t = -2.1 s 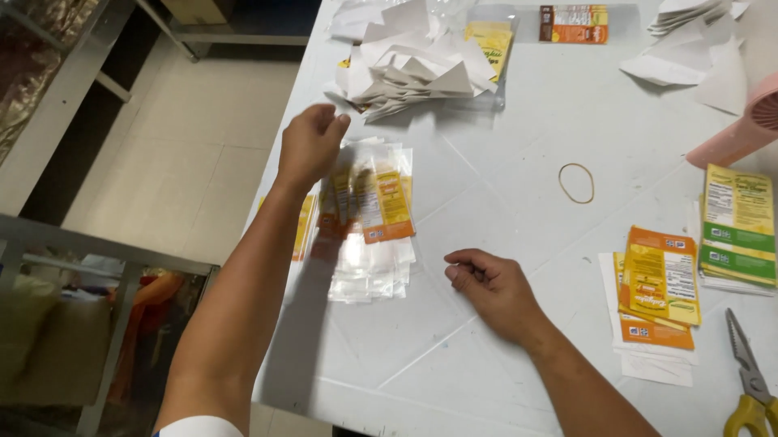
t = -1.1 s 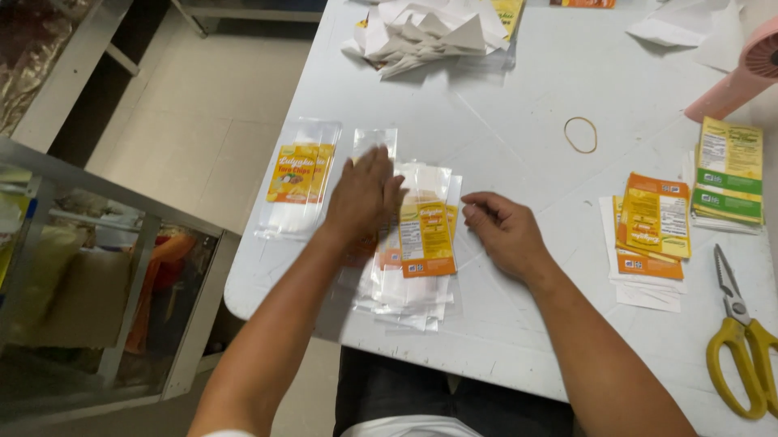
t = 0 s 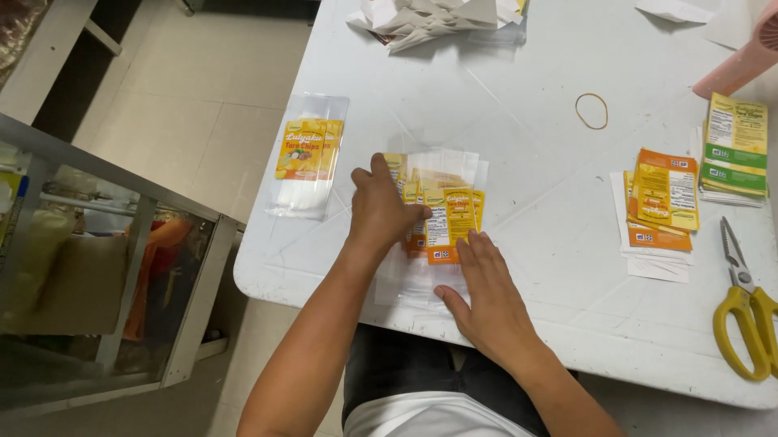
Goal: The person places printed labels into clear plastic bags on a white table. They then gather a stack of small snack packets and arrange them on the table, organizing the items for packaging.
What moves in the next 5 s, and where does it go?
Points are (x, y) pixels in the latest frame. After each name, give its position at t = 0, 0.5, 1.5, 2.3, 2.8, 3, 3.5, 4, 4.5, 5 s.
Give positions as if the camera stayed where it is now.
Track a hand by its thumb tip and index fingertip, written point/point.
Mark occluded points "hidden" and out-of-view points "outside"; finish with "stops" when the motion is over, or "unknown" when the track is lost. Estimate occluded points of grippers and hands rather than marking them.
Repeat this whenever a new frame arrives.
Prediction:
stack of clear bags with yellow-orange labels: (435, 226) (483, 194) (510, 241) (490, 252) (550, 240) (550, 239) (550, 235) (581, 220) (561, 225) (511, 228)
stack of clear bags with yellow-orange labels: (309, 153) (309, 153) (309, 153) (309, 153) (307, 142) (298, 140) (306, 137) (296, 136) (325, 149) (374, 191)
left hand: (430, 212)/(386, 166) (474, 221)/(454, 168) (437, 238)/(422, 186) (426, 255)/(452, 214) (313, 170)/(255, 132) (298, 175)/(245, 125) (320, 180)/(258, 118) (311, 189)/(271, 155) (328, 191)/(303, 168) (375, 230)/(373, 216)
right hand: (440, 290)/(459, 242) (489, 260)/(533, 219) (563, 273)/(604, 235) (525, 272)/(536, 267) (572, 263)/(569, 247) (573, 262)/(571, 244) (571, 260)/(568, 244) (584, 248)/(580, 237) (571, 248)/(570, 236) (530, 268)/(524, 251)

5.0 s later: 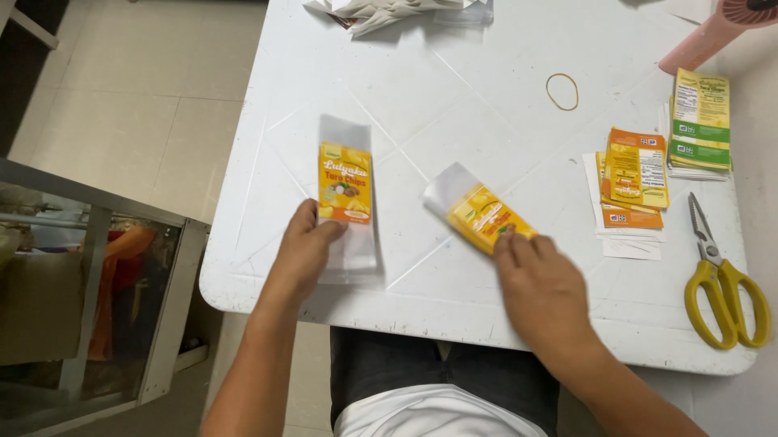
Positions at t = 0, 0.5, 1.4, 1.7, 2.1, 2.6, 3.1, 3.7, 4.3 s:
stack of clear bags with yellow-orange labels: (489, 222) (486, 232) (486, 232) (486, 232) (486, 232) (494, 232) (396, 296) (368, 329) (391, 271)
stack of clear bags with yellow-orange labels: (345, 188) (419, 207) (500, 229) (567, 200) (527, 217) (545, 223) (431, 272) (471, 265) (486, 256)
left hand: (348, 231)/(346, 214) (421, 257)/(414, 243) (471, 270)/(471, 263) (435, 244)/(442, 230) (422, 202)/(415, 173) (470, 228)/(440, 172) (389, 344)/(412, 344) (375, 338)/(383, 320) (397, 281)/(388, 260)
right hand: (510, 257)/(503, 240) (481, 263)/(490, 229) (515, 249)/(511, 232) (582, 230)/(590, 189) (550, 235)/(541, 201) (558, 236)/(558, 227) (452, 278)/(454, 279) (488, 285)/(483, 272) (504, 280)/(499, 251)

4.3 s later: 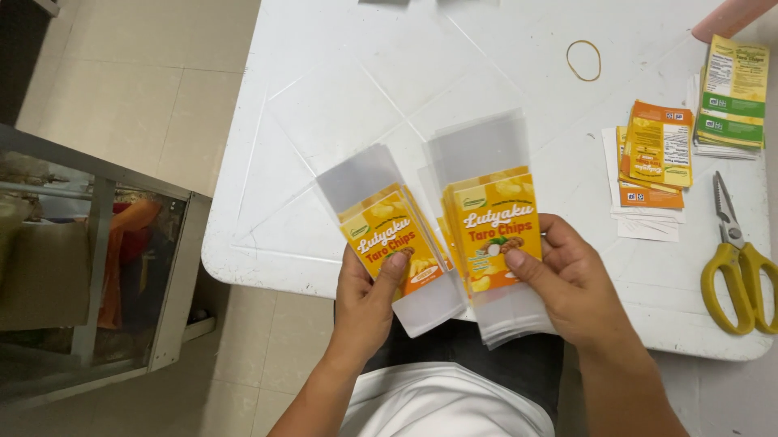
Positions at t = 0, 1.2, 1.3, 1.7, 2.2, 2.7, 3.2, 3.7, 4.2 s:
stack of clear bags with yellow-orange labels: (391, 242) (457, 236) (460, 240) (467, 248) (468, 246) (464, 210) (404, 218) (383, 183) (372, 103)
left hand: (399, 254)/(391, 234) (408, 231)/(388, 178) (397, 233)/(398, 186) (401, 251)/(417, 212) (383, 247)/(411, 217) (402, 216)/(360, 190) (361, 233)/(435, 176) (409, 191)/(403, 169) (404, 124)/(371, 93)
right hand: (510, 256)/(506, 226) (503, 264)/(516, 214) (531, 271)/(567, 204) (521, 272)/(549, 231) (551, 268)/(543, 249) (544, 252)/(541, 237) (418, 306)/(422, 301) (465, 314)/(485, 265) (516, 268)/(522, 247)

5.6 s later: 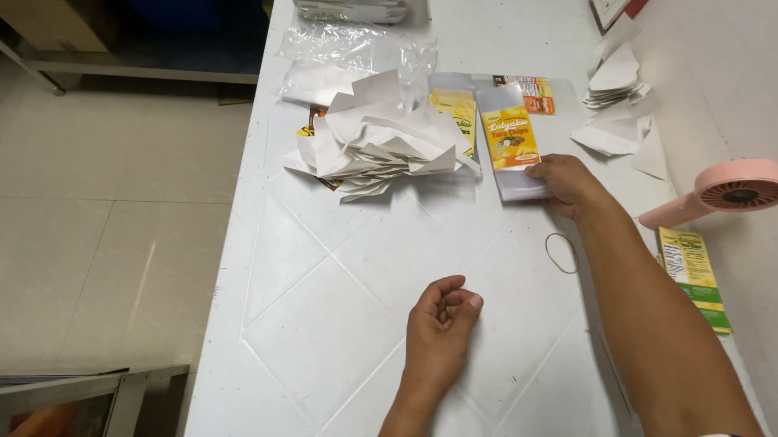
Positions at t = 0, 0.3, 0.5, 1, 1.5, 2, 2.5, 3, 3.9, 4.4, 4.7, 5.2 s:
pile of white backing papers: (379, 140) (379, 140) (379, 140) (369, 144) (369, 142) (371, 149) (375, 155) (373, 168) (392, 187) (427, 274) (461, 297) (459, 300)
left hand: (475, 300)/(466, 282) (475, 299)/(469, 285) (473, 298)/(469, 286) (409, 275)/(401, 263) (296, 137)/(265, 144) (323, 148)/(310, 147) (404, 198)/(353, 134) (358, 206)/(369, 203) (307, 165)/(290, 145) (434, 300)/(389, 265) (457, 322)/(405, 272) (451, 314)/(428, 291)
right hand: (528, 173)/(521, 167) (526, 166)/(537, 167) (488, 151)/(493, 113) (438, 149)/(435, 128) (431, 152)/(439, 133) (385, 166)/(406, 127) (374, 145)/(375, 67) (371, 179)/(377, 133) (398, 196)/(420, 172) (421, 312)/(434, 293) (455, 337)/(465, 290) (455, 324)/(477, 277)

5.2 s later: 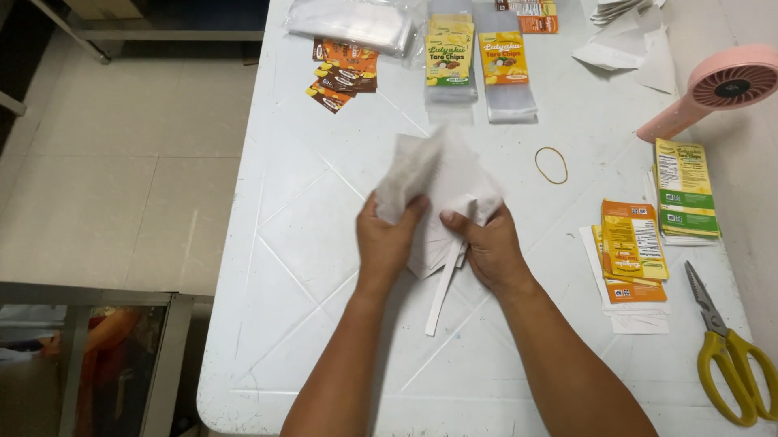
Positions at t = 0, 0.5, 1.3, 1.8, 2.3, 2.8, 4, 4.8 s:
pile of white backing papers: (438, 197) (437, 199) (428, 191) (430, 203) (431, 195) (447, 173) (613, 40) (613, 40)
clear bags with brown-orange labels: (530, 13) (530, 13) (530, 13) (530, 13) (530, 13) (530, 13) (514, 10) (539, 18)
left hand: (426, 202)/(408, 186) (427, 209)/(410, 191) (424, 193)/(416, 190) (429, 207)/(379, 164) (434, 201)/(417, 199) (441, 214)/(428, 203) (452, 215)/(448, 213) (453, 216)/(451, 213)
right hand: (431, 213)/(456, 176) (468, 203)/(509, 159) (429, 223)/(436, 224) (451, 215)/(450, 215) (449, 211)/(491, 188) (467, 190)/(477, 173) (520, 11)/(518, 4) (522, 36)/(539, 8)

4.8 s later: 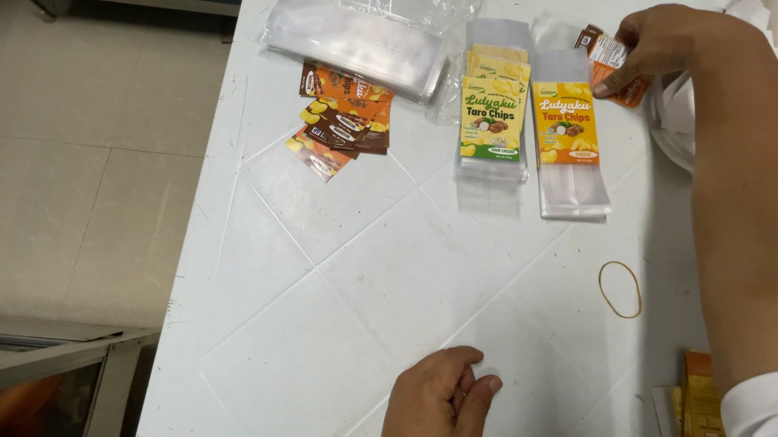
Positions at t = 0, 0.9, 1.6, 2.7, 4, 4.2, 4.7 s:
clear bags with brown-orange labels: (613, 66) (722, 192) (535, 430) (530, 385) outside stops
left hand: (492, 382)/(485, 363) (455, 369)/(481, 366) outside outside/(519, 410) (243, 327)/(256, 326) (270, 314)/(285, 313) (296, 296)/(307, 297)
right hand: (597, 97)/(621, 58) (643, 212)/(668, 202) (529, 436)/(558, 406) (571, 431)/(583, 411) (492, 435)/(501, 405) (481, 386)/(484, 366) (401, 117)/(403, 57)

